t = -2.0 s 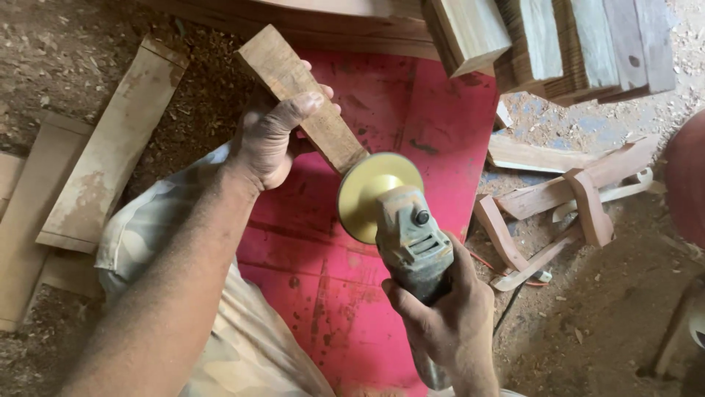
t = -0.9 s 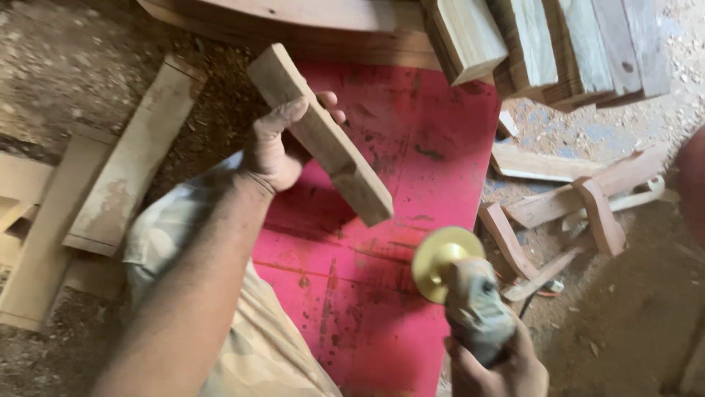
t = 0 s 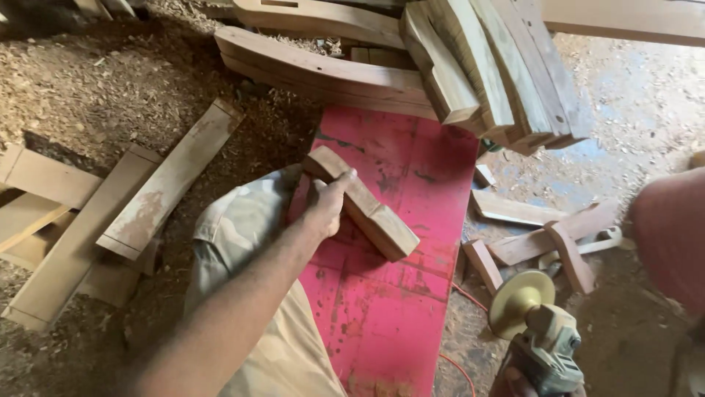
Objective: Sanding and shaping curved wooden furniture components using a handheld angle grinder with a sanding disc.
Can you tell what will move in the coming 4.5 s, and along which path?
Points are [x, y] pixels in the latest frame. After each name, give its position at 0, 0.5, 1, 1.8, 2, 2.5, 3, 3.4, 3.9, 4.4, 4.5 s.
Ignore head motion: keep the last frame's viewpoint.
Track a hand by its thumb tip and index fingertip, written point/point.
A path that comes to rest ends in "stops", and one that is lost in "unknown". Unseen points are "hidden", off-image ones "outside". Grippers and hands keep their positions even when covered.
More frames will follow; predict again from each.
short curved notched wooden piece: [361, 203] [350, 218] [357, 214] [371, 182] [368, 181] [366, 179] [356, 169] [347, 168] [357, 178] stops
angle grinder with yellow sanding disc: [512, 346] [540, 364] [544, 360] [459, 292] [455, 290] [450, 292] [458, 300] [471, 316] [465, 318] [441, 297] [434, 286]
left hand: [352, 174]/[334, 172] [400, 278]/[377, 228] [366, 225]/[342, 221] [398, 206]/[394, 173] [397, 206]/[394, 173] [393, 203]/[389, 171] [367, 176]/[366, 153] [346, 163]/[346, 144] [372, 171]/[357, 156] [369, 172]/[362, 153] [369, 172]/[363, 153]

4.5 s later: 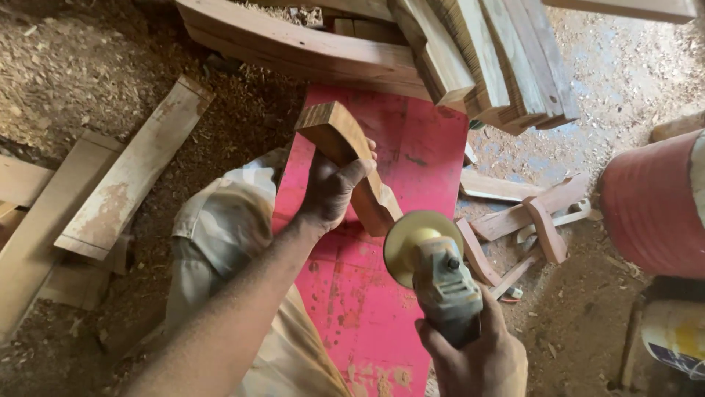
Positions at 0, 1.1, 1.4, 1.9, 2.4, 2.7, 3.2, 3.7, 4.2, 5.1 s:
short curved notched wooden piece: [355, 169] [348, 167] [340, 165] [343, 191] [344, 190] [347, 192] [355, 166] [395, 220] [387, 227] [384, 214]
angle grinder with yellow sanding disc: [445, 290] [448, 290] [460, 303] [501, 315] [514, 323] [518, 325] [530, 332] [556, 340] [541, 335] [444, 246]
left hand: [371, 166]/[363, 142] [348, 150]/[343, 129] [323, 136]/[321, 118] [336, 171]/[305, 165] [426, 254]/[414, 203] [377, 232]/[367, 188] [367, 183]/[361, 150] [392, 196]/[388, 175] [371, 209]/[374, 207] [351, 207]/[363, 199]
right hand: [420, 320]/[475, 281] [425, 320]/[470, 286] [438, 333]/[482, 304] [477, 344]/[512, 319] [490, 350]/[521, 329] [492, 355]/[527, 332] [504, 358]/[542, 338] [528, 365]/[548, 344] [515, 361]/[549, 336] [425, 274]/[470, 237]

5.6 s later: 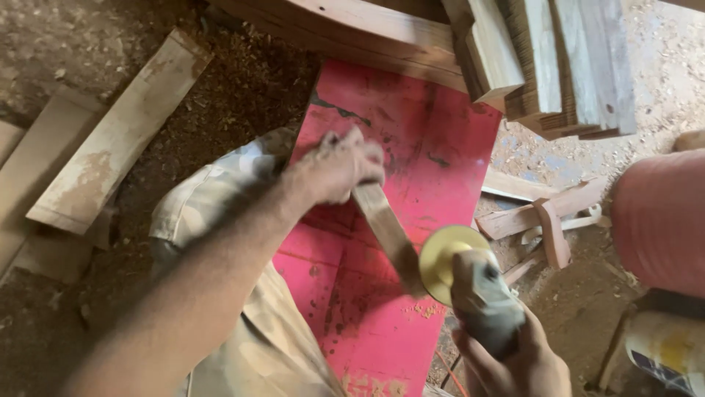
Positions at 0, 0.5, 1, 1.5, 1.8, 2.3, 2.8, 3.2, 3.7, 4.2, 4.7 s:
short curved notched wooden piece: [382, 221] [368, 218] [368, 207] [371, 199] [371, 200] [371, 199] [368, 198] [369, 200] [368, 201] [369, 203] [369, 223]
angle grinder with yellow sanding disc: [483, 303] [455, 300] [424, 289] [401, 281] [412, 278] [405, 279] [402, 280] [397, 284] [402, 282] [415, 282] [511, 330]
left hand: [346, 189]/[368, 188] [379, 158]/[358, 131] [385, 146]/[379, 133] [386, 149]/[378, 138] [385, 150]/[377, 138] [386, 150]/[377, 139] [383, 150]/[375, 139] [383, 151]/[374, 139] [382, 151]/[372, 139] [384, 153]/[373, 143] [367, 159]/[367, 147]
right hand: [457, 332]/[510, 301] [430, 337]/[481, 291] [403, 329]/[451, 271] [382, 323]/[427, 259] [392, 318]/[437, 259] [387, 320]/[433, 258] [385, 317]/[431, 259] [388, 326]/[430, 266] [389, 320]/[428, 262] [399, 317]/[434, 269] [469, 353]/[508, 320]

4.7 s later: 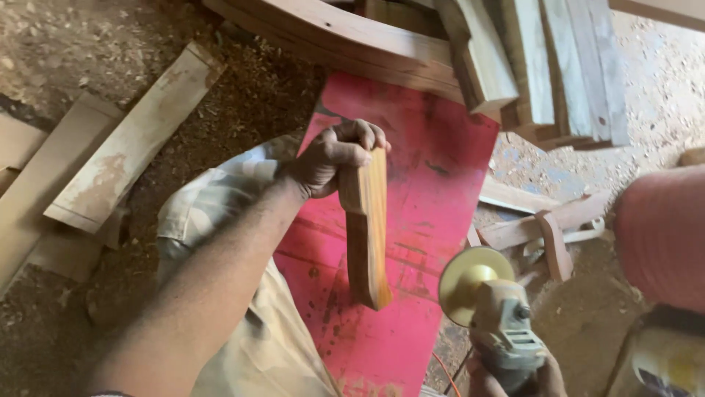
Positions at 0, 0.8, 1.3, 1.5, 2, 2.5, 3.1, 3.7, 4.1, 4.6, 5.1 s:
short curved notched wooden piece: [367, 224] [375, 200] [375, 200] [375, 202] [374, 199] [396, 217] [398, 221] [411, 219] [417, 218] [410, 221] [399, 217]
angle grinder with yellow sanding disc: [504, 333] [416, 273] [417, 273] [426, 272] [424, 272] [534, 333] [523, 350] [485, 309] [460, 291] [496, 298] [453, 272]
left hand: [365, 162]/[366, 151] [374, 140]/[369, 138] [373, 140]/[368, 141] [372, 143]/[366, 142] [373, 144]/[367, 143] [377, 178]/[375, 160] [388, 281]/[411, 228] [366, 218]/[388, 193] [368, 214]/[388, 198] [362, 214]/[388, 195] [360, 210]/[386, 196]
right hand: [464, 355]/[502, 324] [395, 307]/[435, 261] [401, 311]/[438, 266] [404, 303]/[444, 262] [407, 305]/[447, 265] [504, 364]/[533, 338] [496, 376]/[537, 353] [462, 333]/[502, 316] [438, 315]/[479, 293] [471, 320]/[511, 305] [432, 299]/[487, 272]

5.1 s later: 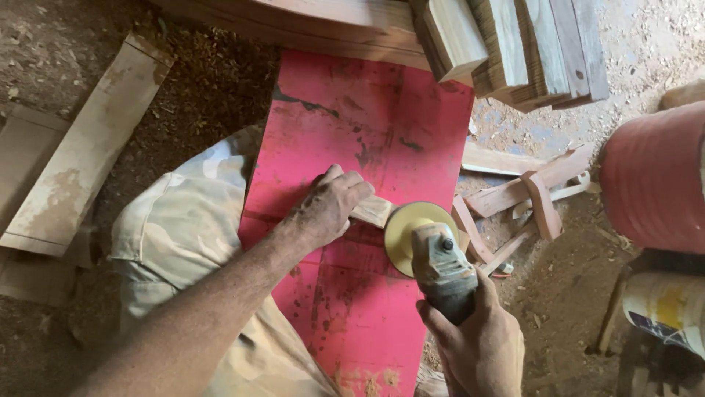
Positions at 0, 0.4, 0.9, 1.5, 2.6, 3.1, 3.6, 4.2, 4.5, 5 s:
short curved notched wooden piece: [383, 215] [384, 215] [383, 216] [385, 217] [389, 217] [390, 216] [410, 196] [444, 196] [444, 199] [444, 202]
angle grinder with yellow sanding disc: [443, 270] [444, 266] [446, 259] [458, 267] [474, 300] [480, 284] [554, 354] [513, 342] [487, 335] [480, 332]
left hand: [342, 212]/[367, 195] [342, 210]/[368, 195] [341, 207]/[365, 198] [342, 207]/[366, 197] [339, 208]/[364, 196] [339, 213]/[366, 190] [404, 190]/[405, 166] [474, 170]/[476, 135] [469, 156]/[461, 144] [468, 156]/[465, 132]
right hand: [423, 302]/[479, 266] [425, 300]/[478, 266] [428, 294]/[481, 260] [435, 297]/[482, 269] [448, 322]/[489, 304] [462, 306]/[495, 289] [563, 366]/[536, 347] [540, 337]/[494, 333] [513, 326]/[468, 333] [504, 325]/[462, 334]

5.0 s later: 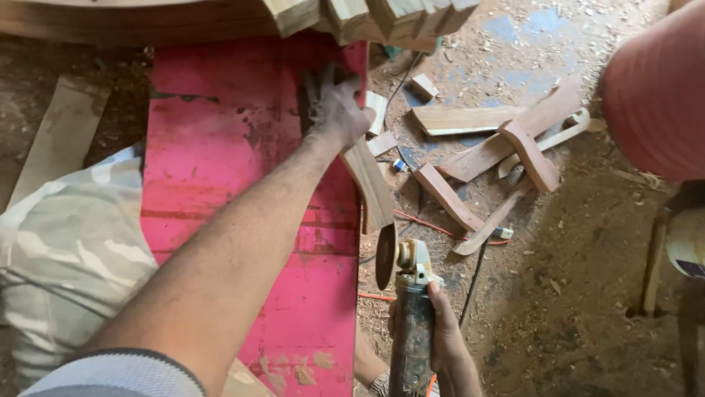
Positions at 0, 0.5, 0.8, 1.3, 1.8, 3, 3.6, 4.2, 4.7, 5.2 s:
short curved notched wooden piece: [359, 165] [355, 163] [354, 160] [358, 157] [351, 165] [344, 177] [346, 175] [350, 175] [357, 175] [348, 171]
angle grinder with yellow sanding disc: [414, 296] [406, 294] [414, 295] [412, 290] [413, 285] [416, 234] [421, 259] [417, 305] [419, 306] [425, 273]
left hand: [367, 112]/[361, 88] [361, 113]/[355, 84] [360, 107]/[352, 82] [361, 108]/[354, 87] [356, 109]/[351, 88] [350, 103]/[356, 86] [353, 103]/[355, 90] [353, 101]/[352, 89] [354, 96]/[353, 82] [351, 95]/[352, 83]
right hand: [437, 284]/[398, 301] [425, 281]/[392, 292] [437, 285]/[395, 299] [435, 281]/[396, 295] [434, 275]/[399, 285] [431, 216]/[403, 241] [436, 249]/[409, 271] [434, 296]/[405, 304] [437, 300]/[407, 301] [438, 263]/[415, 281]

